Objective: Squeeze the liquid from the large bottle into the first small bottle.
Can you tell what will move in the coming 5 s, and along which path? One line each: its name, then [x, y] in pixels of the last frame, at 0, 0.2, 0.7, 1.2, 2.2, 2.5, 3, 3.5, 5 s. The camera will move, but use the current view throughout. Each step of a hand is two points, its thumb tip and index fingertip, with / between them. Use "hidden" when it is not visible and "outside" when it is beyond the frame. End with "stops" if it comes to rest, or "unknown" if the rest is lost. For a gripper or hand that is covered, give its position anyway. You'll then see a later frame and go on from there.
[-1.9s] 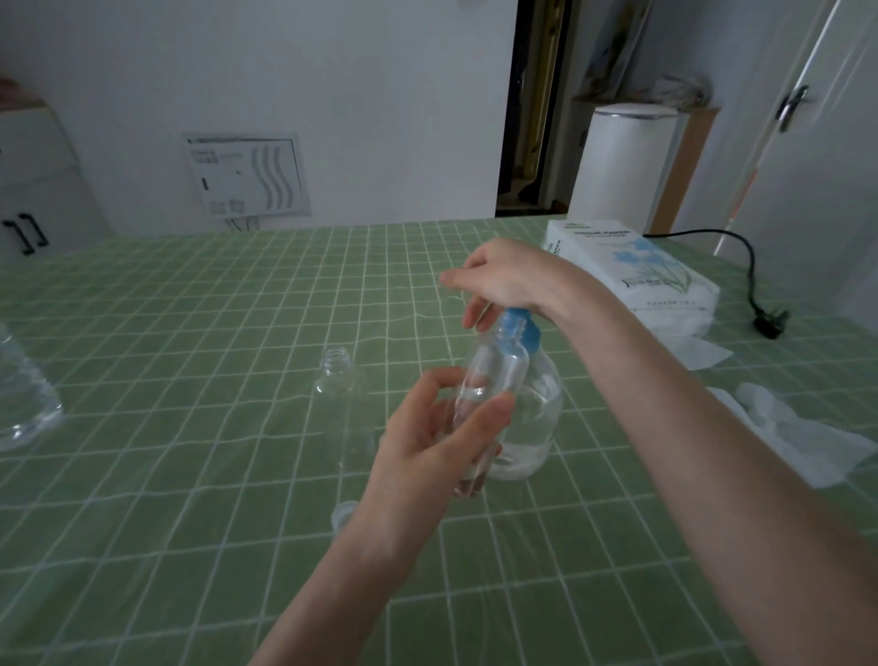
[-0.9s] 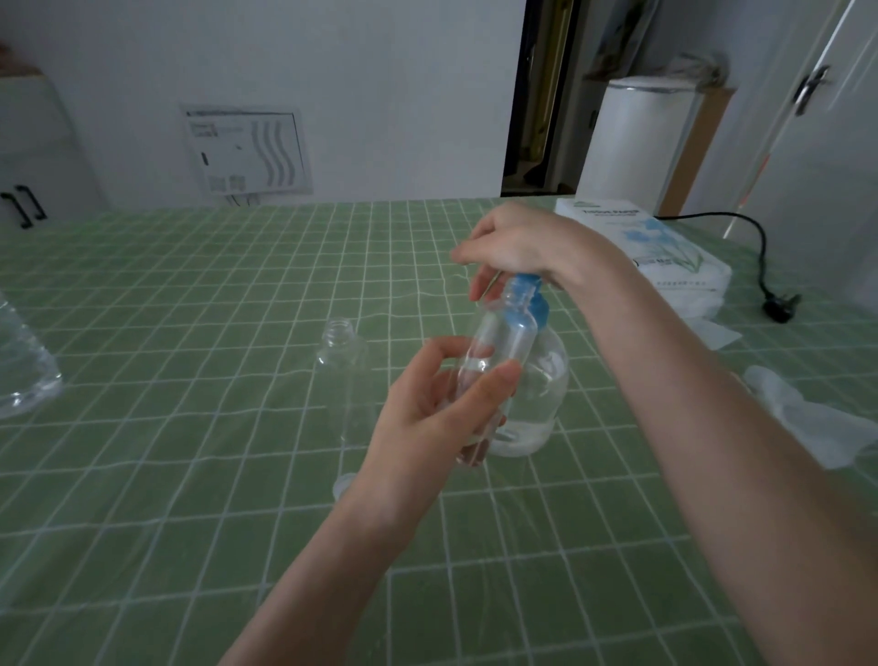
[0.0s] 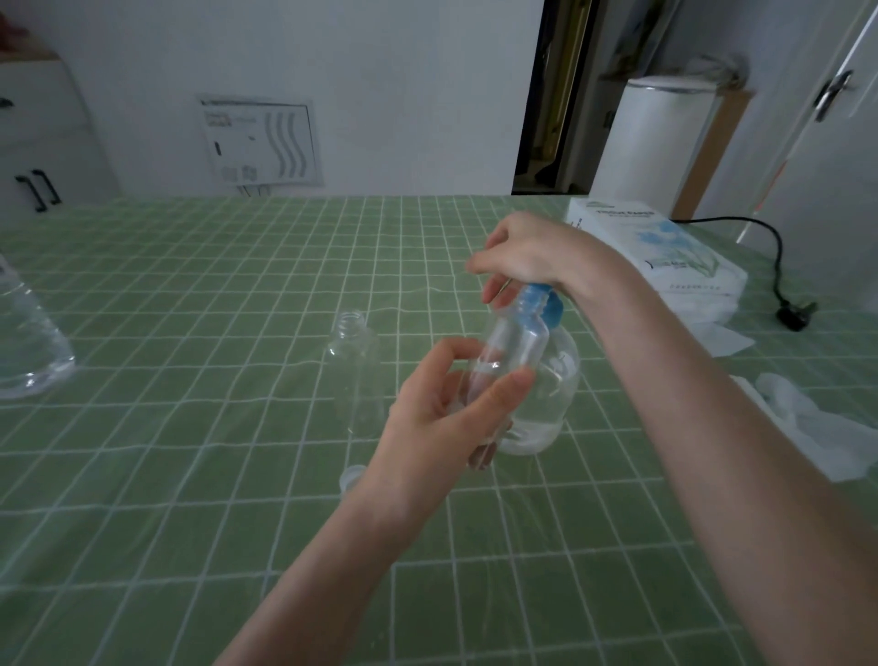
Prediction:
right hand: [461, 266]/[482, 260] [462, 248]/[480, 252] [462, 262]/[477, 257] [465, 260]/[479, 257] [464, 247]/[477, 258] [459, 248]/[474, 267] [463, 242]/[478, 258] [462, 257]/[474, 268] [459, 265]/[474, 275]

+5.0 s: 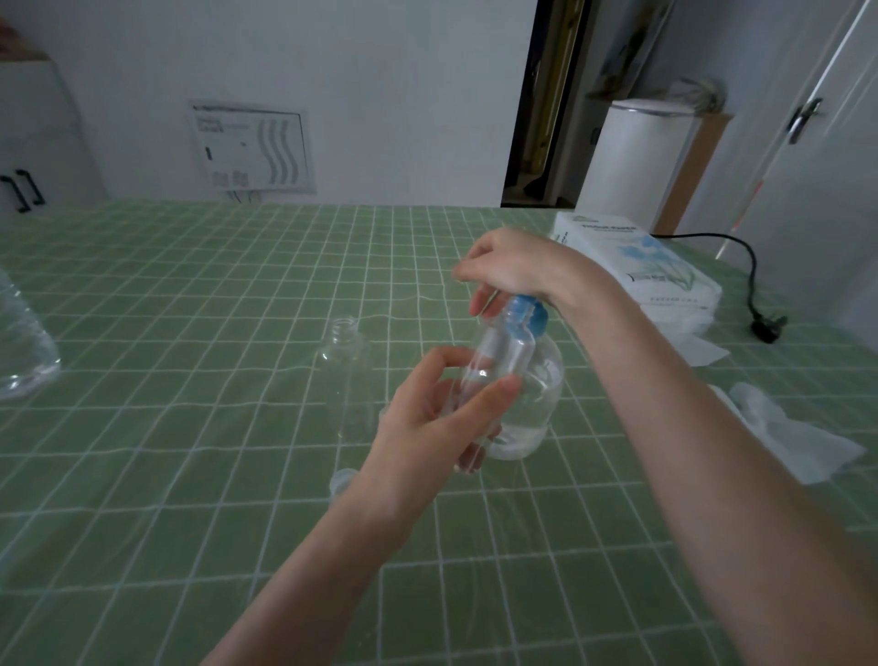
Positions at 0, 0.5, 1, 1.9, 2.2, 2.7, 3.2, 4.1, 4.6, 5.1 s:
right hand: [450, 275]/[464, 284] [454, 273]/[466, 274] [458, 252]/[466, 262] [455, 271]/[466, 283] [454, 265]/[465, 279] [456, 266]/[464, 280] [455, 253]/[467, 265] [457, 269]/[466, 282] [454, 257]/[461, 268] [454, 256]/[467, 271]

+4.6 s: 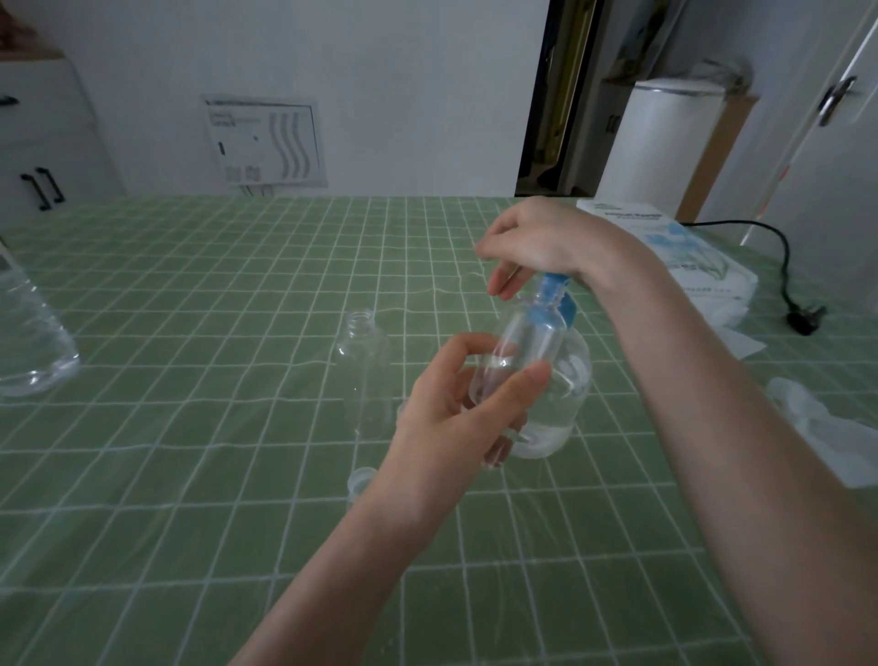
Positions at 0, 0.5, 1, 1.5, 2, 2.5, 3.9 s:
right hand: [473, 247]/[480, 259] [474, 246]/[487, 262] [470, 267]/[480, 280] [472, 257]/[482, 271] [475, 248]/[483, 263] [477, 268]/[482, 283] [471, 266]/[481, 280]

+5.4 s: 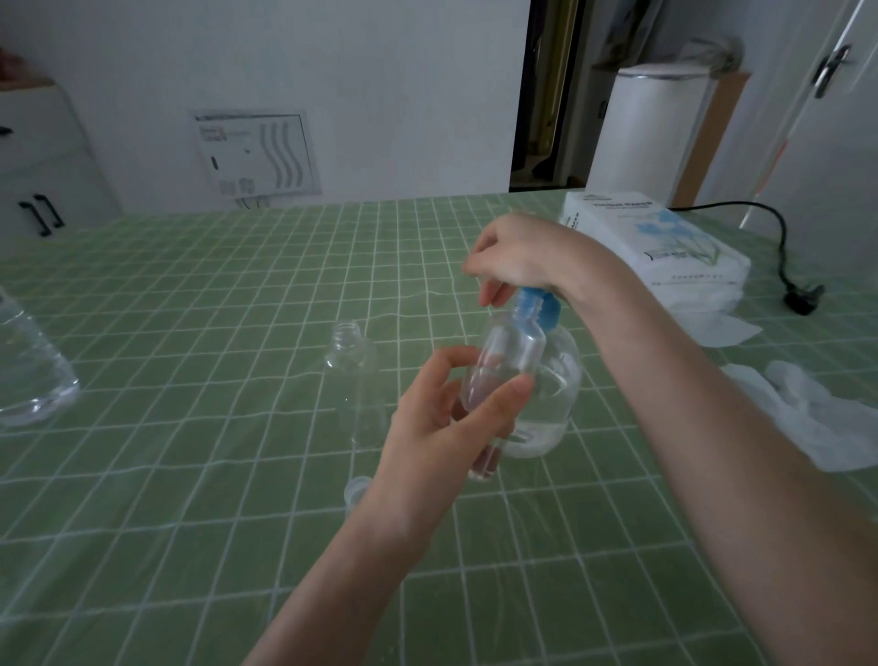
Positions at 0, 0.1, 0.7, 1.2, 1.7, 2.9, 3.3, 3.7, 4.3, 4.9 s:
right hand: [460, 267]/[468, 278] [460, 264]/[468, 273] [459, 267]/[470, 283] [458, 254]/[470, 266] [460, 245]/[476, 254] [455, 260]/[471, 267] [453, 244]/[473, 261] [458, 249]/[477, 258] [456, 258]/[471, 265] [456, 255]/[472, 267]

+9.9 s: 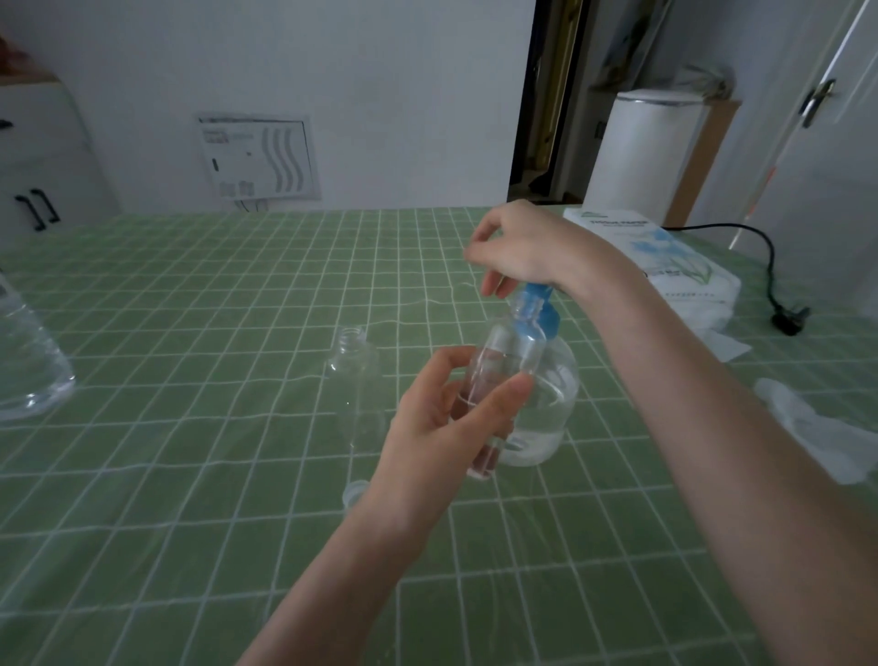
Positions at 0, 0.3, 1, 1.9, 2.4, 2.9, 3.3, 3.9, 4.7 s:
right hand: [467, 253]/[473, 260] [465, 267]/[476, 279] [468, 266]/[477, 272] [462, 270]/[474, 282] [463, 268]/[474, 282] [464, 258]/[475, 269] [465, 273]/[476, 283] stops

